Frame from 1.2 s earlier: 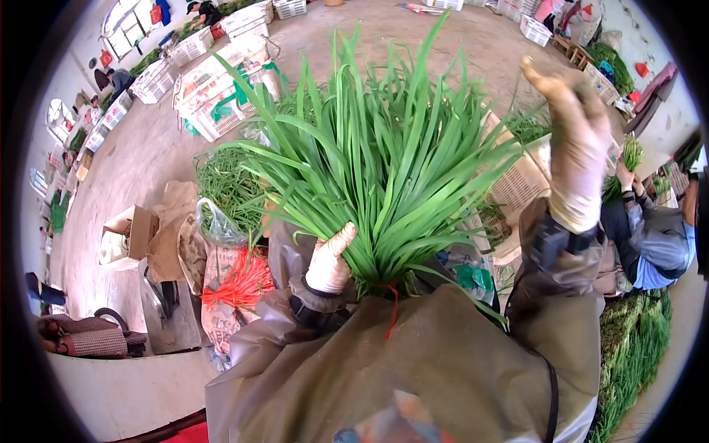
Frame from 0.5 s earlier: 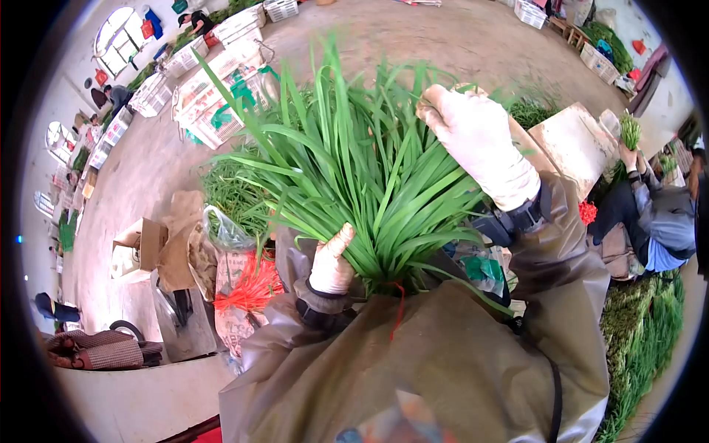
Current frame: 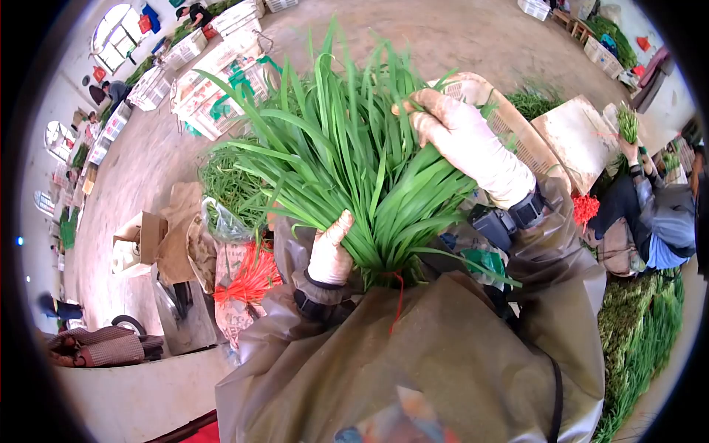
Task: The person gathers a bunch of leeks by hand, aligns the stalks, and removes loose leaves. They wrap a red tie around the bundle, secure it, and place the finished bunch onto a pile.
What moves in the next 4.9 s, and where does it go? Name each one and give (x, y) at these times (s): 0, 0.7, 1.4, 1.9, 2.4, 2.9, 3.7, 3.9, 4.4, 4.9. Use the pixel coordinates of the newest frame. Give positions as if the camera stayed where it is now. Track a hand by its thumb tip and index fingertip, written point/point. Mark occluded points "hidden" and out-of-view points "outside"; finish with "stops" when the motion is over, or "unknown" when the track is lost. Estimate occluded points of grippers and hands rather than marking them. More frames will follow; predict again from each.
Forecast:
bunch of green leeks with red tie: (363, 181) (371, 176) (363, 181) (370, 179) (375, 177) (372, 184) (381, 176) (381, 175) (395, 180) (381, 147)
left hand: (345, 211)/(351, 195) (345, 204)/(356, 193) (348, 210)/(359, 199) (347, 207)/(354, 194) (356, 213)/(362, 198) (352, 216)/(359, 198) (353, 211)/(362, 197) (357, 210)/(364, 197) (368, 217)/(371, 200) (345, 148)/(372, 148)
right hand: (416, 115)/(409, 107) (505, 226)/(497, 222) (412, 139)/(412, 127) (574, 176)/(562, 189) (473, 92)/(467, 87) (438, 142)/(435, 129) (587, 76)/(590, 74) (581, 158)/(584, 151) (470, 42)/(463, 38) (545, 203)/(528, 200)

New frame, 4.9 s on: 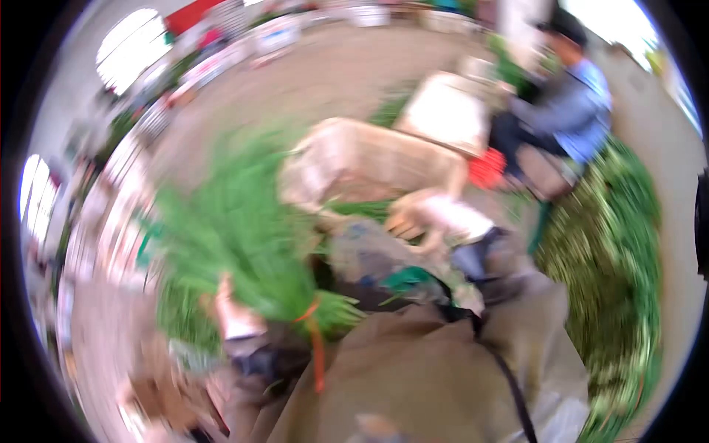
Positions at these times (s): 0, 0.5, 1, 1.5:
bunch of green leeks with red tie: (253, 253) (526, 205) (641, 290) (643, 267)
left hand: (228, 268)/(249, 255) (300, 199)/(321, 196) (258, 227)/(274, 220) (256, 247)/(267, 240)
right hand: (410, 209)/(397, 215) (546, 204)/(536, 198) (656, 317)/(655, 323) (490, 229)/(488, 223)

